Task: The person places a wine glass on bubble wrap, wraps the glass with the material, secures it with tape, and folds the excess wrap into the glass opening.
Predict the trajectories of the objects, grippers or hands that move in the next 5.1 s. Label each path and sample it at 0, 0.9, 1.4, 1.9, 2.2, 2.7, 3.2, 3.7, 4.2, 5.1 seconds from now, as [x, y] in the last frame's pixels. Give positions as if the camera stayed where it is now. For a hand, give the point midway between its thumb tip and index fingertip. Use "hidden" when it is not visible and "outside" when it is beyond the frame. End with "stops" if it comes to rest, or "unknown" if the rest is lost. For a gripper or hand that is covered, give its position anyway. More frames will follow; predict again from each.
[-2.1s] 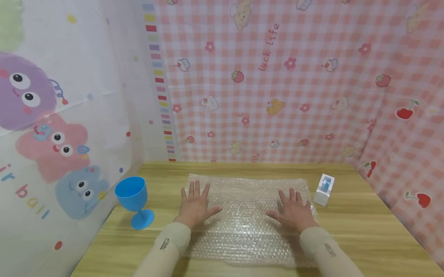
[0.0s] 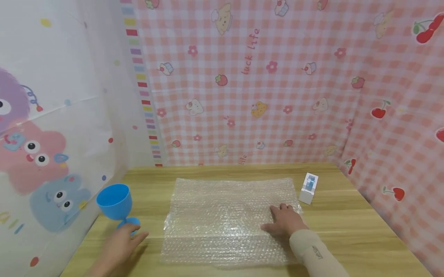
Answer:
blue plastic wine glass: [119, 209] [120, 209] [123, 207] [131, 197] [140, 191] [160, 191] [178, 205] [181, 214] [181, 219] [183, 220]
left hand: [147, 229] [127, 209] [125, 200] [133, 191] [142, 185] [163, 184] [179, 199] [184, 209] [183, 212] [180, 212]

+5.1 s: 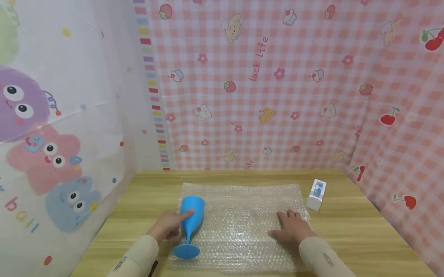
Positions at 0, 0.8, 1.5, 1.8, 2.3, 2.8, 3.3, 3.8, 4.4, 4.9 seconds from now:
blue plastic wine glass: [191, 223] [191, 223] [193, 223] [194, 223] [195, 223] [196, 223] [198, 223] [200, 223] [205, 223] [206, 223]
clear bubble wrap sheet: [241, 226] [241, 226] [242, 226] [243, 226] [244, 226] [245, 226] [246, 225] [247, 225] stops
left hand: [188, 215] [186, 210] [189, 209] [190, 209] [192, 210] [189, 207] [189, 209] [192, 206] [197, 205] [200, 204]
right hand: [270, 219] [270, 220] [246, 209] [219, 206] [202, 206] [199, 208] [202, 208] [204, 209] [210, 207] [213, 206]

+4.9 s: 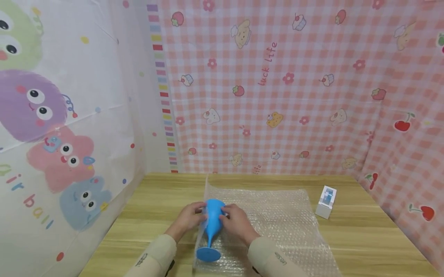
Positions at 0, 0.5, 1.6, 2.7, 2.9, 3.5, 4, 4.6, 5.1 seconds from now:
blue plastic wine glass: [213, 226] [218, 227] [221, 227] [220, 228] [219, 227] [220, 228] [221, 228] stops
left hand: [207, 207] [214, 207] [218, 207] [215, 205] [215, 206] [218, 206] [221, 206] [224, 208] [225, 207]
right hand: [219, 210] [221, 210] [225, 209] [227, 209] [225, 211] [228, 212] [229, 213] [231, 205] [226, 207]

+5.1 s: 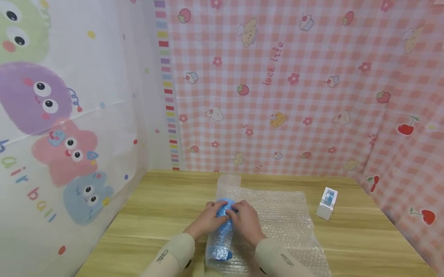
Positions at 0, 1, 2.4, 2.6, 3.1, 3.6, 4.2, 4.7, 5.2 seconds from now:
clear bubble wrap sheet: [263, 228] [264, 228] [258, 229] [257, 229] [255, 229] stops
right hand: [228, 206] [233, 208] [237, 211] [237, 211] [236, 209] [238, 209] [240, 210] [234, 209] [235, 209]

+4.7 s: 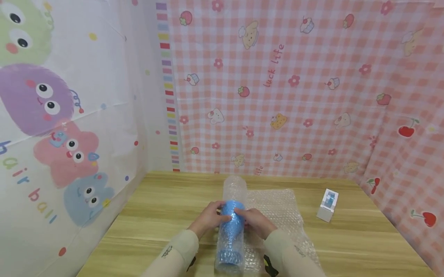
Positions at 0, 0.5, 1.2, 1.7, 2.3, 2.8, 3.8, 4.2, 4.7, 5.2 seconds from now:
right hand: [235, 210] [236, 210] [239, 212] [241, 213] [244, 212] [242, 211] [238, 210] [239, 211] [241, 212] [242, 213]

